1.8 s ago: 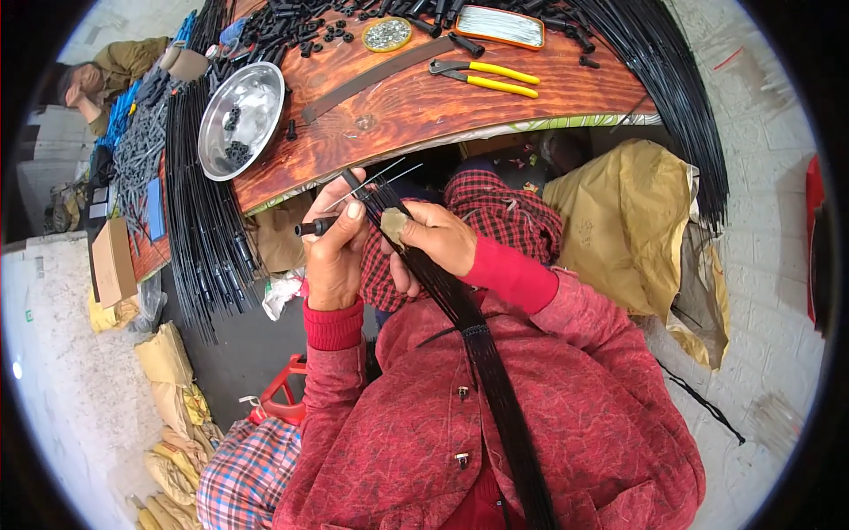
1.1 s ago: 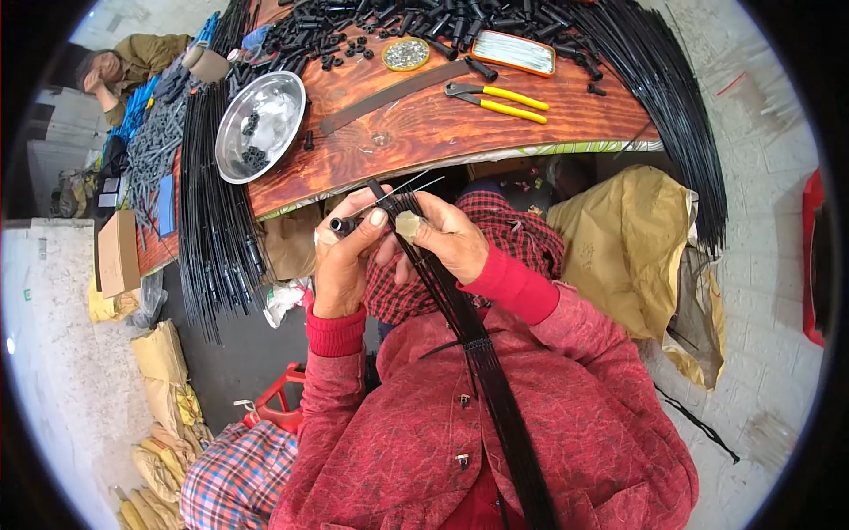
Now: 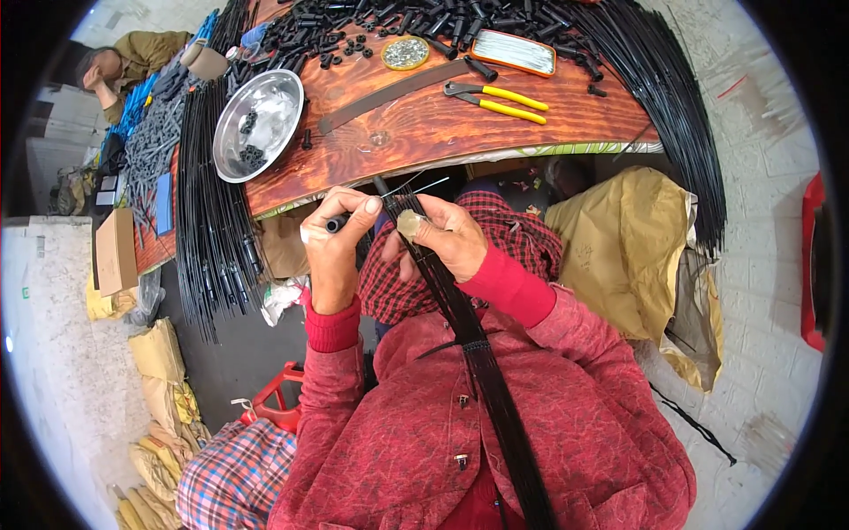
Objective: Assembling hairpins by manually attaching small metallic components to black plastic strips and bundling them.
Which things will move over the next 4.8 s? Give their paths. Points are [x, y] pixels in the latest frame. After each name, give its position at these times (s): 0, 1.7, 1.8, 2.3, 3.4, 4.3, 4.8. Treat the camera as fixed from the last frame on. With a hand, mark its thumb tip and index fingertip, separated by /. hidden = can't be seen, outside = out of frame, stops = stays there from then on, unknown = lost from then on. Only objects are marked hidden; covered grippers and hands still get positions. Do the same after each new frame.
bundle of black ribs with wire: [472, 337] [466, 337] [466, 338] [467, 337] [469, 339] [468, 340] [462, 315]
black plastic runner sleeve: [337, 224] [346, 172] [348, 173] [346, 174] [340, 188] [341, 190] [361, 152]
left hand: [375, 204]/[373, 212] [341, 182]/[358, 156] [346, 185]/[359, 157] [353, 189]/[359, 158] [362, 222]/[345, 165] [357, 230]/[359, 177] [359, 213]/[351, 160]
right hand: [404, 216]/[388, 218] [389, 223]/[377, 230] [390, 222]/[377, 229] [391, 224]/[380, 233] [385, 229]/[375, 241] [390, 234]/[372, 239] [401, 195]/[383, 190]

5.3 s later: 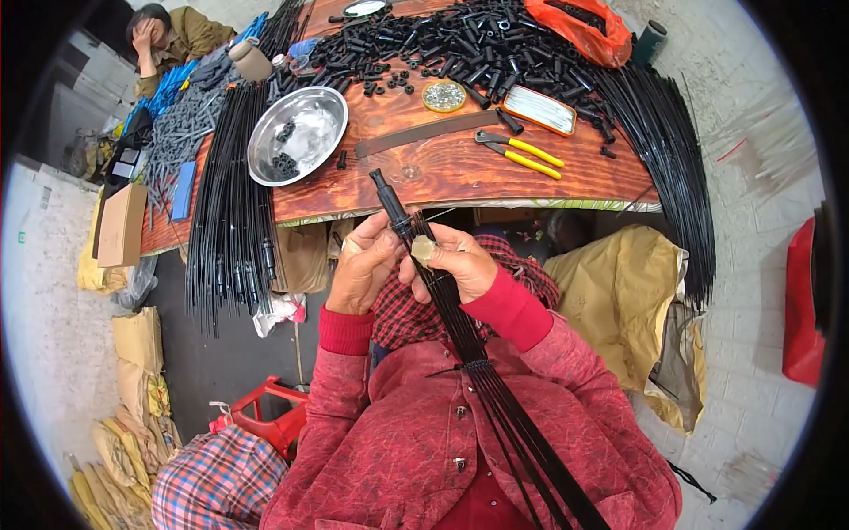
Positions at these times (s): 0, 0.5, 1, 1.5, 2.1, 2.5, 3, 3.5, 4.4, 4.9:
bundle of black ribs with wire: [471, 352] [437, 237] [377, 198] [377, 201] [382, 205] [388, 207] [383, 215] [383, 213] [387, 221] [390, 228]
black plastic runner sleeve: [387, 197] [422, 128] [373, 122] [365, 126] [366, 131] [374, 130] [362, 137] [362, 137] [361, 135] [352, 139]
left hand: [390, 235]/[403, 206] [381, 226]/[369, 182] [381, 167]/[378, 157] [375, 159]/[372, 150] [362, 197]/[363, 155] [363, 203]/[370, 152] [352, 159]/[358, 156] [352, 169]/[354, 155] [373, 176]/[366, 160] [360, 177]/[358, 159]
right hand: [423, 246]/[403, 238] [427, 173]/[416, 166] [392, 174]/[392, 141] [391, 182]/[392, 144] [389, 188]/[385, 151] [396, 184]/[393, 153] [393, 196]/[385, 163] [392, 197]/[384, 161] [394, 207]/[391, 154] [405, 209]/[406, 177]

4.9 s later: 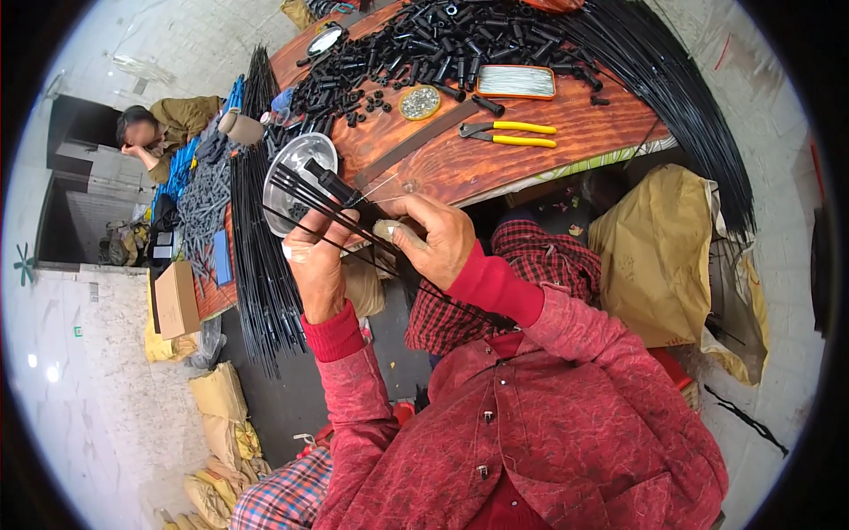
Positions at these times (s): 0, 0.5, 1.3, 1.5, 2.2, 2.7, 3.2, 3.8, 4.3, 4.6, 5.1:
black plastic runner sleeve: [332, 183] [331, 189] [328, 191] [328, 190] [321, 204] [316, 208] [318, 208] [315, 210] [321, 204] stops
left hand: [350, 213]/[343, 198] [349, 218]/[344, 201] [351, 218]/[345, 200] [349, 219]/[344, 202] [342, 230]/[336, 206] [337, 237]/[332, 212] [342, 237]/[332, 209] [339, 239]/[328, 204] [342, 232]/[332, 203] stops
right hand: [399, 229]/[390, 201] [397, 225]/[397, 218] [390, 227]/[394, 227] [392, 229]/[395, 226] [389, 237]/[390, 229] [387, 239]/[385, 234] [394, 237]/[394, 234] [375, 237]/[387, 245] [385, 232]/[381, 231] [386, 235]/[383, 226] [385, 238]/[387, 232]

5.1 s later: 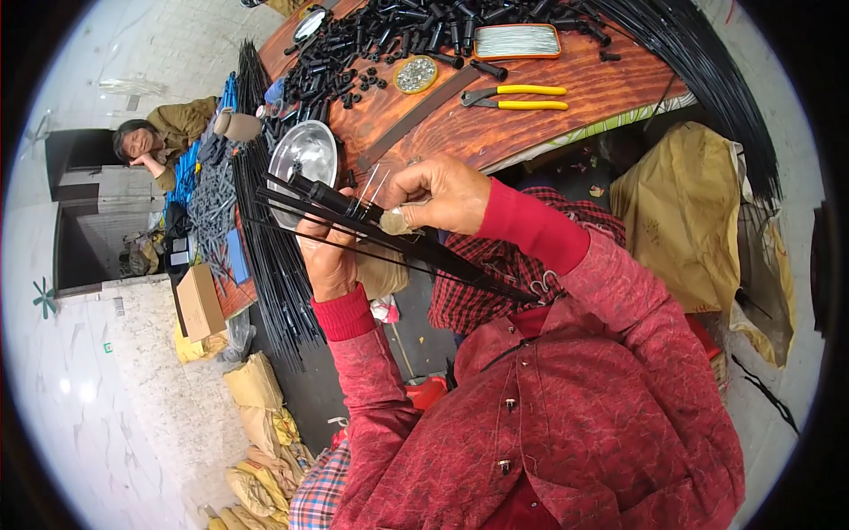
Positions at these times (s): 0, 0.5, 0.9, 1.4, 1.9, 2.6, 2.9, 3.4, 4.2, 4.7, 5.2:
left hand: [347, 224]/[335, 193] [349, 219]/[340, 190] [351, 217]/[340, 189] [354, 215]/[342, 188] [352, 223]/[339, 193] [358, 218]/[347, 191] [339, 245]/[339, 195] [357, 244]/[337, 195] [353, 232]/[337, 201] stops

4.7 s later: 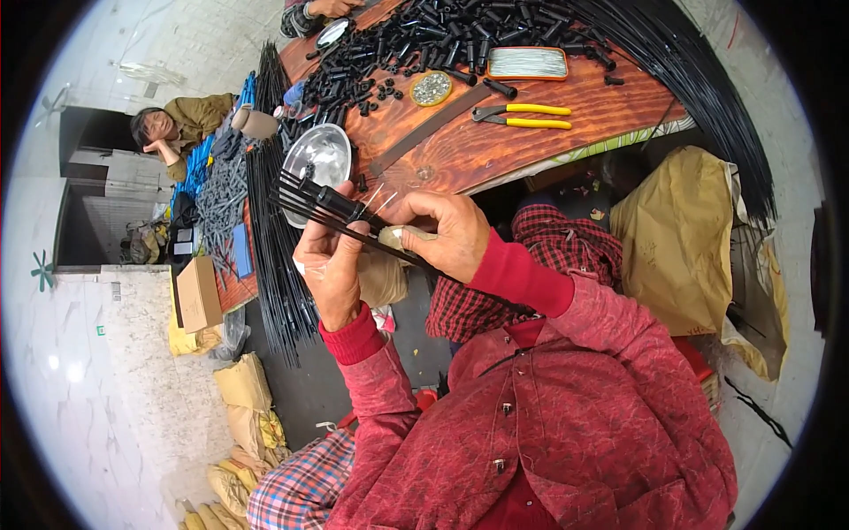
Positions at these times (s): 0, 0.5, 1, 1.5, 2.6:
left hand: [363, 222]/[342, 191] [366, 222]/[344, 189] [364, 222]/[343, 188] [366, 230]/[345, 194] [359, 210]/[339, 170]

